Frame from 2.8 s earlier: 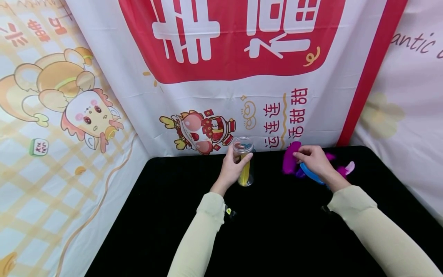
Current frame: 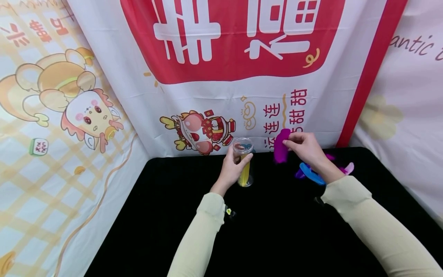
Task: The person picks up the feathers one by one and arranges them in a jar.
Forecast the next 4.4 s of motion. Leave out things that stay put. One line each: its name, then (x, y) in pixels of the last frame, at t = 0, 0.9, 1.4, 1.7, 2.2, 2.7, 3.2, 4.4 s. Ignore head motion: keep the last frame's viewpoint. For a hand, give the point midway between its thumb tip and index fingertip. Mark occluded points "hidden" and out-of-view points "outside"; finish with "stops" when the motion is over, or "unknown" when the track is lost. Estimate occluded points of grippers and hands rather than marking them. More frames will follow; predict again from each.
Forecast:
magenta feather: (281, 146) (278, 141) (278, 139) (276, 138) (275, 137) (273, 135) (270, 132) (261, 127)
right hand: (280, 141) (278, 136) (276, 134) (276, 133) (275, 134) (271, 131) (268, 127) (261, 124)

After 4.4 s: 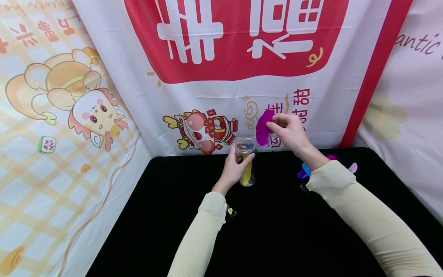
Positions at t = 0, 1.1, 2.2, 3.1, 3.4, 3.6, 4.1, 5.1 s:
magenta feather: (263, 127) (256, 124) (248, 127) (245, 134) (245, 135) (245, 136) stops
right hand: (263, 123) (256, 121) (248, 123) (245, 129) (244, 131) (244, 131) (244, 133) (243, 136)

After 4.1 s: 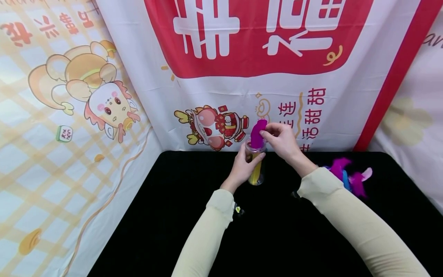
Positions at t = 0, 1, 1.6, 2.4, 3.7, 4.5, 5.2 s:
magenta feather: (258, 135) (256, 138) (255, 176) stops
right hand: (257, 131) (255, 134) (255, 135) (258, 138) (281, 147) (296, 152) (304, 157)

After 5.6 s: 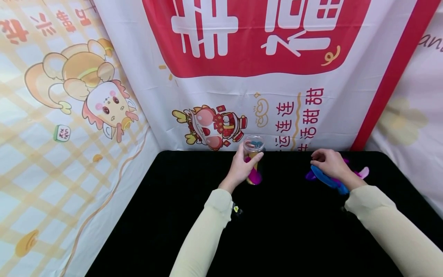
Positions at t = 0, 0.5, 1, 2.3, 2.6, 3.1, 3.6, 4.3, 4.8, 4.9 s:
right hand: (306, 159) (310, 162) (313, 165) (315, 171) (314, 171) (315, 174) (315, 174) (314, 172) (313, 167) (313, 166)

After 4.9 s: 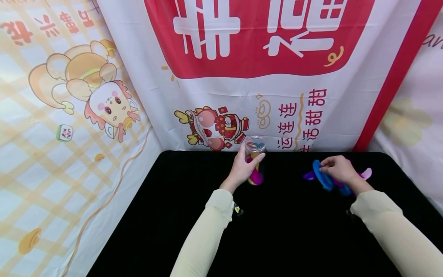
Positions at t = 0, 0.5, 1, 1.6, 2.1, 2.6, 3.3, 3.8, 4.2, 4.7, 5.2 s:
blue feather: (322, 176) (318, 174) (315, 171) (312, 169) (311, 168) (308, 166) (306, 164) (303, 162) (302, 160) (300, 158) (298, 157)
right hand: (315, 168) (314, 165) (312, 162) (310, 159) (308, 157) (305, 156) (302, 154) (301, 151) (299, 150) (297, 148) (295, 147)

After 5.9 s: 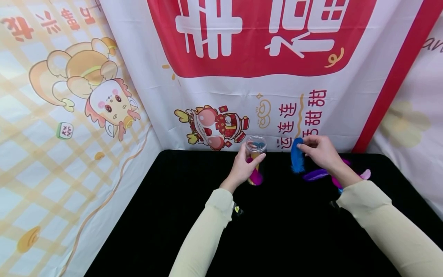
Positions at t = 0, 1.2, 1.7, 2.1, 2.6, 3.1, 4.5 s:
blue feather: (297, 155) (291, 149) (288, 145) (286, 143) (284, 141) (281, 139) (274, 133)
right hand: (294, 145) (288, 138) (286, 135) (285, 133) (283, 131) (279, 129) (275, 122)

